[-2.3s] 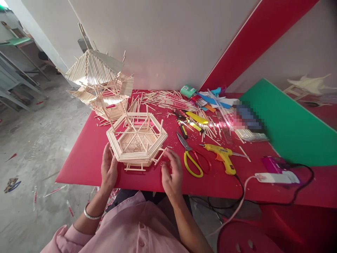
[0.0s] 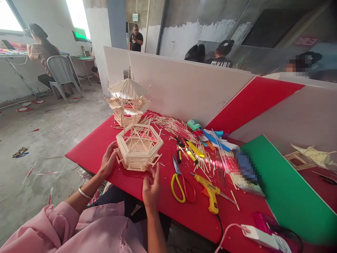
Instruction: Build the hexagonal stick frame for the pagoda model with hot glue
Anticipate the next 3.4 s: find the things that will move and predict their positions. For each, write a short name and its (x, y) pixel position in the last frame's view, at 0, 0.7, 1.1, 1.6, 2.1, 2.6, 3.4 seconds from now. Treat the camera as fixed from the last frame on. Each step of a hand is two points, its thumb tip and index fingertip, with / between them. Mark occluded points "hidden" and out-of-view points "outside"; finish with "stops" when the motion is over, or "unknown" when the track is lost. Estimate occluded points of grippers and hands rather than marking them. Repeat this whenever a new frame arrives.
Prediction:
right hand: (147, 177)/(158, 162) (151, 175)/(158, 165) (147, 174)/(150, 165) (149, 173)/(155, 163) (149, 172)/(155, 162) (149, 172)/(153, 162) (146, 173)/(146, 164)

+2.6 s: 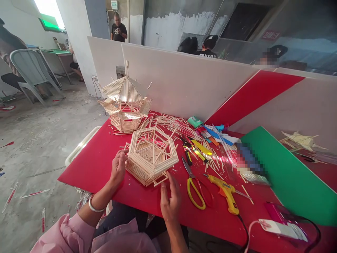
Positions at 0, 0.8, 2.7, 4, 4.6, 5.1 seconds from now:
thin wooden stick: hidden hidden hidden (152, 158) (150, 151) (150, 151)
left hand: (122, 153)/(130, 156) (120, 151)/(128, 149) (121, 149)/(126, 145) (130, 159)/(137, 157) (132, 152)/(136, 151) (131, 150)/(137, 151)
right hand: (164, 184)/(167, 171) (163, 186)/(161, 176) unknown

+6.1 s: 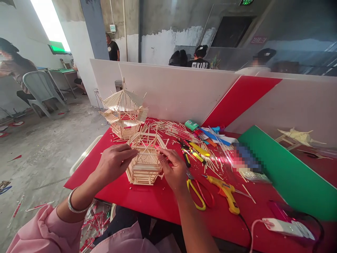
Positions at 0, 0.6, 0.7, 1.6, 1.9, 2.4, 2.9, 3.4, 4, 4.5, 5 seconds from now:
thin wooden stick: (148, 154) (148, 154) (147, 154) (147, 154) (147, 153) (148, 154) (145, 157) (177, 189) (182, 183) (186, 169) (189, 173)
black and yellow cutting pliers: (188, 152) (188, 152) (188, 152) (188, 152) (188, 152) (188, 152) (188, 152) (188, 152) (197, 148) (215, 171) (202, 213)
left hand: (135, 153)/(139, 154) (134, 153)/(139, 154) (134, 153)/(139, 154) (134, 153)/(138, 154) (136, 154)/(138, 155) (137, 153)/(138, 155) (134, 158)/(137, 159) (163, 189)/(167, 192) (169, 185)/(172, 188) (176, 174)/(178, 179) (180, 177)/(181, 181)
right hand: (159, 154)/(155, 149) (158, 154)/(156, 151) (158, 154)/(156, 151) (157, 154)/(155, 153) (157, 154)/(155, 153) (157, 153)/(156, 153) (179, 179)/(180, 168) (187, 158)/(190, 152) (190, 141)/(190, 143) (217, 185)/(196, 167) (195, 242)/(185, 195)

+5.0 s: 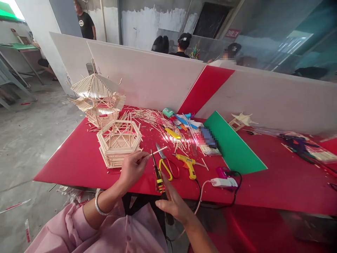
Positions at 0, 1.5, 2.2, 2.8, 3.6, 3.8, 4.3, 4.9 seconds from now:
thin wooden stick: (156, 152) (156, 157) (160, 165) (157, 161) (150, 159) (148, 165) (156, 155) (132, 156)
black and yellow cutting pliers: (158, 179) (154, 172) (154, 179) (154, 177) (155, 179) (158, 187) (167, 178) (164, 156)
left hand: (148, 156)/(150, 160) (146, 160)/(149, 163) (149, 167)/(153, 170) (146, 165)/(147, 172) (141, 163)/(143, 168) (145, 166)/(146, 172) (157, 150)/(162, 154) (129, 161)/(130, 165)
right hand: (157, 202)/(154, 171) (152, 186)/(148, 164) (148, 191)/(152, 170) (153, 194)/(150, 178) (157, 199)/(150, 183) (160, 214)/(151, 199) (176, 206)/(160, 191) (162, 167)/(165, 162)

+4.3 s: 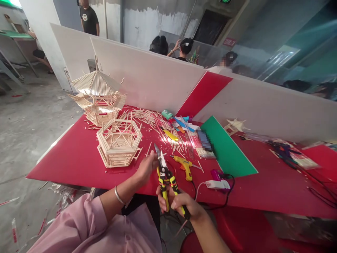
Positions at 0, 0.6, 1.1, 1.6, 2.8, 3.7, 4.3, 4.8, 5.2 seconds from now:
thin wooden stick: (156, 156) (135, 157) (128, 147) (123, 140) (121, 137) (122, 137) (115, 128) (143, 164) (148, 169)
black and yellow cutting pliers: (166, 179) (163, 157) (145, 147) (152, 146) stops
left hand: (157, 151)/(162, 155) (132, 161)/(132, 165) (115, 143)/(120, 146) (117, 142)/(120, 139) (120, 137)/(117, 139) (120, 138)/(118, 139) (108, 137)/(101, 126) (139, 166)/(142, 163) (150, 168)/(151, 167)
right hand: (174, 206)/(159, 191) (161, 167)/(163, 163) (146, 148)/(150, 138) (126, 139)/(133, 120) (127, 137)/(131, 125) (127, 137)/(131, 125) (128, 132)/(132, 120) (144, 168)/(144, 166) (169, 175)/(168, 163)

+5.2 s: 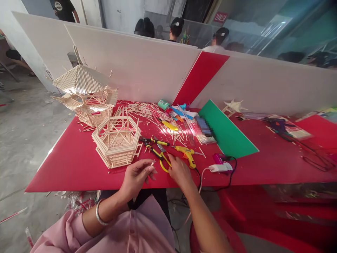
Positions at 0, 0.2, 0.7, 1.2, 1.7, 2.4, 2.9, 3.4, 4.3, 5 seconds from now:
thin wooden stick: (152, 165) (151, 164) (149, 164) (144, 159) (147, 158) (147, 163) (145, 166) (143, 166) stops
scissors with yellow and red handles: (165, 157) (166, 157) (180, 167) (174, 166) (161, 176) (162, 174) (161, 176) (158, 174) (159, 173) (155, 172)
left hand: (154, 165)/(154, 163) (153, 164)/(153, 164) (152, 162)/(152, 166) (146, 158)/(146, 162) (149, 156)/(150, 161) (149, 160)/(148, 168) (148, 164)/(146, 174) (147, 163)/(147, 170) (148, 164)/(146, 166) (146, 163)/(146, 170)
right hand: (173, 166)/(170, 154) (174, 165)/(171, 151) (187, 173)/(189, 161) (165, 174)/(169, 159) (157, 180)/(159, 164) (154, 180)/(155, 170) (162, 182)/(156, 176) (161, 181)/(157, 172) (165, 181)/(158, 169) (161, 182)/(154, 171)

